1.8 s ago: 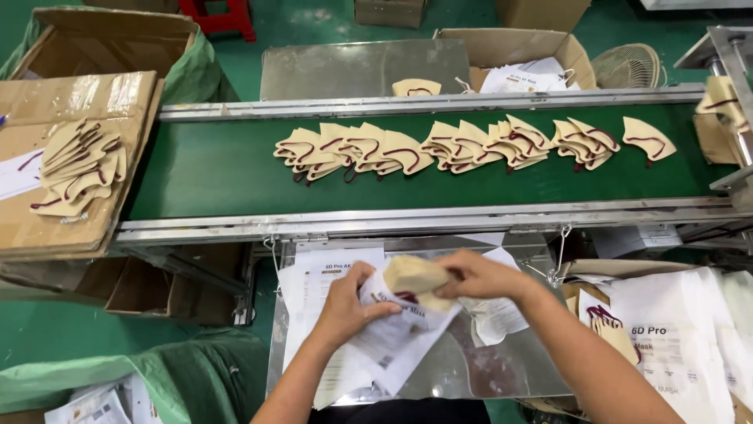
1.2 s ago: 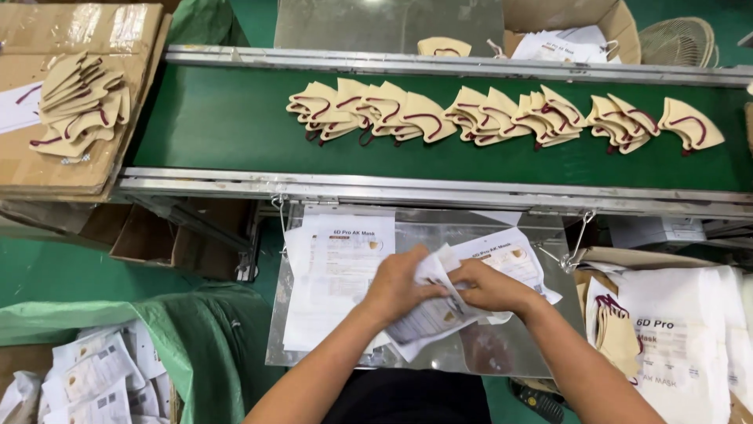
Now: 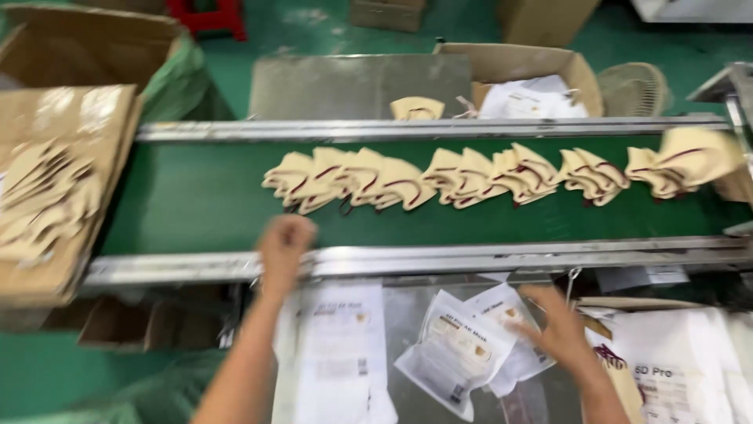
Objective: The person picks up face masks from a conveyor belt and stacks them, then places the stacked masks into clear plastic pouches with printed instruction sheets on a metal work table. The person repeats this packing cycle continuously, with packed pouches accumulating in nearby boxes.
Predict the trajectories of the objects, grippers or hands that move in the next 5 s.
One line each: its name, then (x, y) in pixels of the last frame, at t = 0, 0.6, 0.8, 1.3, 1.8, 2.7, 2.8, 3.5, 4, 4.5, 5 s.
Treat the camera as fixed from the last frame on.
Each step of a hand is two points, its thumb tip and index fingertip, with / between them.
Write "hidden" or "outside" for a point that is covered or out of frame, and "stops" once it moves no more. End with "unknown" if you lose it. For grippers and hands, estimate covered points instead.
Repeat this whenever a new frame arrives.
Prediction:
stack of beige masks: (406, 179) (334, 189) (322, 185) (293, 182) (296, 189) (393, 214) (395, 203) (369, 217) (359, 220) (372, 202) (362, 249)
left hand: (308, 226)/(307, 228) (217, 171)/(197, 193) (222, 167)/(208, 196) (243, 162)/(222, 183) (269, 196)/(264, 190) (387, 241)/(374, 182) (389, 223)/(377, 194) (369, 242)/(345, 176) (352, 225)/(357, 180) (270, 181)/(264, 169) (356, 238)/(357, 217)
right hand: (514, 322)/(523, 294) (451, 175)/(449, 163) (367, 204)/(379, 164) (282, 218)/(306, 161) (332, 170)/(336, 145) (383, 225)/(381, 167) (384, 221)/(386, 157) (354, 226)/(368, 167) (351, 223)/(356, 188) (362, 201)/(361, 196) (385, 208)/(387, 211)

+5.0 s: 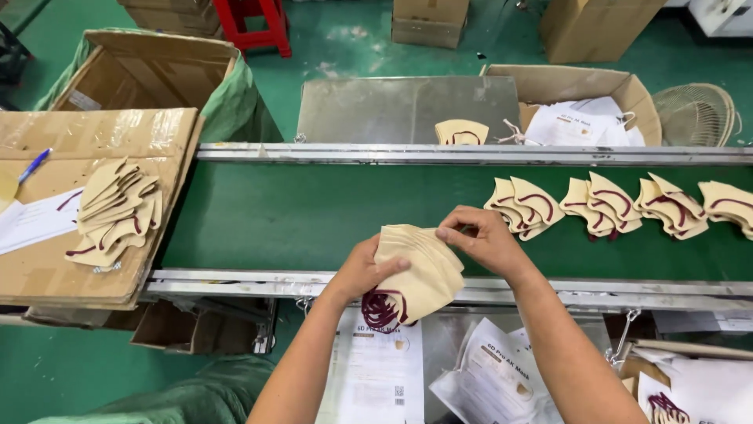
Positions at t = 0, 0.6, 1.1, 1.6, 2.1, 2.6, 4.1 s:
stack of beige masks: (412, 273) (410, 261) (406, 239) (378, 249) (470, 294) (429, 360) (442, 389)
printed plastic mask pouch: (381, 371) (381, 371) (381, 371) (381, 371) (382, 382) outside (411, 403)
left hand: (408, 263)/(407, 240) (392, 234)/(407, 240) (394, 263)/(403, 216) (374, 268)/(369, 220) (381, 343)/(378, 338) (412, 412)/(411, 399) outside/(434, 410)
right hand: (440, 234)/(440, 237) (460, 231)/(448, 231) (393, 262)/(404, 212) (380, 261)/(378, 232) (478, 296)/(482, 269) (435, 380)/(433, 337) (462, 422)/(428, 375)

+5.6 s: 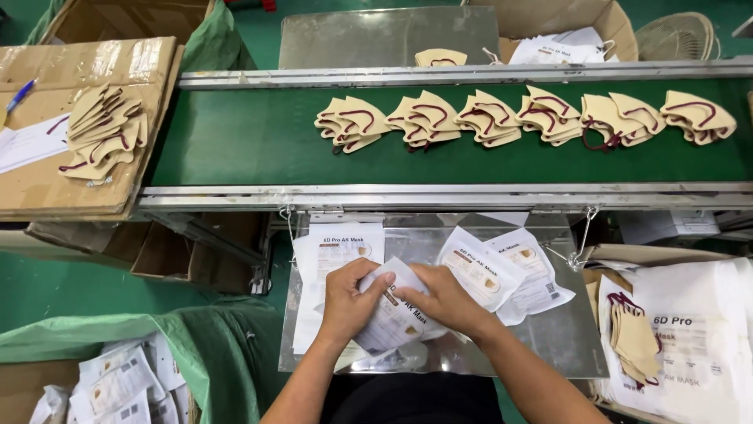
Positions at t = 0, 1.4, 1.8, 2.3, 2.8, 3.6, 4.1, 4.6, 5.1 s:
stack of beige masks: (453, 120) (358, 101) (328, 113) (384, 113) (397, 116) (382, 122) (362, 136) (397, 181) (405, 250)
printed plastic mask pouch: (341, 257) (341, 257) (341, 257) (341, 257) (341, 257) (341, 257) (341, 257) (342, 289) (384, 322)
left hand: (391, 277)/(388, 276) (285, 91)/(252, 92) (313, 140)/(288, 137) (395, 152)/(383, 100) (391, 138)/(367, 89) (355, 139)/(338, 85) (365, 167)/(369, 130) (338, 249)/(334, 245) (374, 301)/(376, 291)
right hand: (397, 294)/(398, 286) (417, 110)/(423, 100) (367, 117)/(372, 100) (390, 147)/(411, 88) (409, 119)/(401, 112) (372, 138)/(381, 126) (368, 172)/(375, 136) (413, 186)/(418, 160) (394, 280)/(390, 240)

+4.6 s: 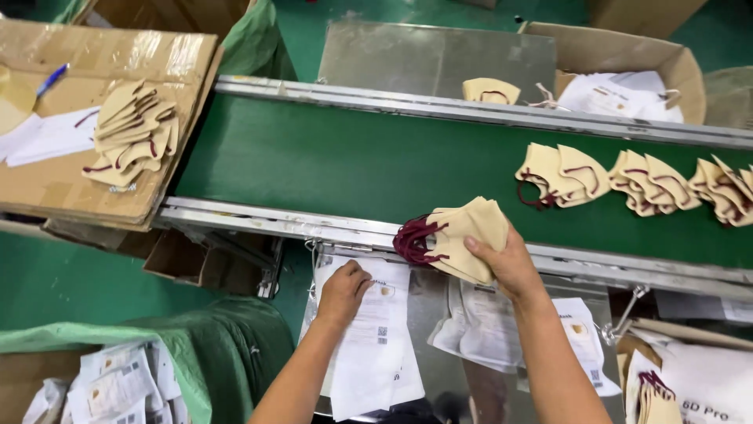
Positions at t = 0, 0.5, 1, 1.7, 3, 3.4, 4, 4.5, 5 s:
stack of beige masks: (459, 239) (442, 310) (504, 363) (459, 335) (487, 341) hidden hidden hidden hidden
printed plastic mask pouch: (371, 330) (411, 384) (408, 344) (432, 405) (471, 356) (441, 380) (461, 391) (478, 377) (462, 319)
stack of beige masks: (641, 183) (641, 183) (641, 183) (641, 183) (641, 183) (641, 183) (641, 183) (641, 183) (517, 179)
left hand: (370, 283)/(367, 277) (410, 362)/(414, 351) (439, 360)/(442, 352) (462, 373)/(442, 320) (472, 378)/(459, 355) (448, 365)/(446, 356) (477, 377)/(472, 368) (493, 332)/(490, 329) (523, 297)/(528, 279)
right hand: (469, 238)/(477, 207) (434, 341)/(435, 293) (514, 365)/(489, 326) (477, 372)/(452, 332) (498, 358)/(487, 345) (450, 373)/(449, 352) (470, 381)/(473, 369) (531, 412)/(522, 410) (609, 210)/(648, 176)

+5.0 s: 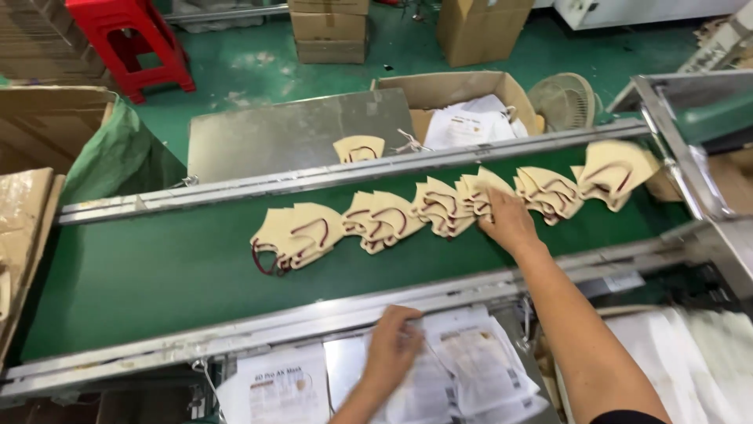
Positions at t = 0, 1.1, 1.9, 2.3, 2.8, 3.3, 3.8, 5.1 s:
stack of beige masks: (394, 216) (354, 234) (385, 233) (375, 239) (343, 246) (377, 223) (343, 254) (389, 329)
printed plastic mask pouch: (282, 389) (282, 389) (282, 389) (282, 389) (282, 389) (282, 389) (282, 389) (297, 407)
left hand: (420, 337)/(419, 316) (341, 234)/(336, 218) (387, 257)/(374, 192) (370, 274)/(368, 206) (344, 262)/(336, 213) (287, 251)/(258, 227) (344, 278)/(336, 229) (291, 411)/(296, 398)
right hand: (477, 222)/(495, 184) (391, 215)/(405, 190) (384, 249)/(401, 177) (376, 256)/(383, 198) (326, 260)/(340, 216) (367, 199)/(365, 191) (338, 265)/(343, 237) (394, 323)/(391, 293)

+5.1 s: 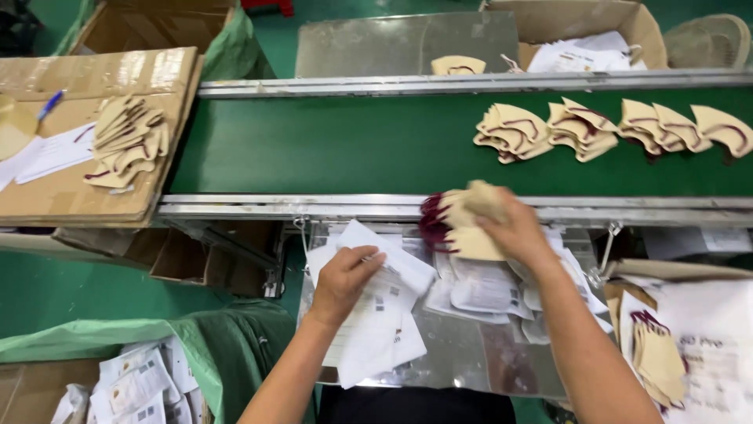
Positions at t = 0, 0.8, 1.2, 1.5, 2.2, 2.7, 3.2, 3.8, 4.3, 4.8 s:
printed plastic mask pouch: (551, 277) (551, 277) (551, 277) (551, 277) (551, 277) (551, 277) (551, 277) (551, 277) (546, 276) (362, 231)
printed plastic mask pouch: hidden hidden hidden hidden hidden (572, 325) (572, 325) (572, 325) (553, 322) hidden
printed plastic mask pouch: (482, 283) (482, 283) (482, 283) (482, 283) (482, 283) (482, 283) (482, 283) (482, 283) (512, 289) hidden
printed plastic mask pouch: (447, 294) (447, 294) (447, 294) (447, 294) (447, 294) (447, 294) hidden hidden (494, 301) hidden
stack of beige masks: (468, 221) (455, 322) (412, 246) (394, 237) (422, 288) hidden hidden hidden hidden hidden
printed plastic mask pouch: (379, 269) (380, 299) (380, 314) (371, 305) (391, 334) (420, 339) (415, 323) (408, 290) (478, 273) (351, 270)
left hand: (375, 267)/(382, 256) (382, 292)/(383, 283) (411, 302)/(412, 296) (408, 286)/(405, 280) (414, 314)/(394, 284) (421, 311)/(414, 306) (420, 301)/(415, 297) (390, 248)/(392, 251) (460, 248)/(441, 252) (279, 289)/(272, 276)
right hand: (472, 221)/(474, 195) (463, 303)/(442, 277) (413, 261)/(412, 235) (394, 257)/(395, 220) (436, 316)/(427, 302) (433, 328)/(423, 322) (426, 309)/(425, 289) (528, 323)/(524, 324) (576, 286)/(578, 274) (407, 246)/(403, 219)

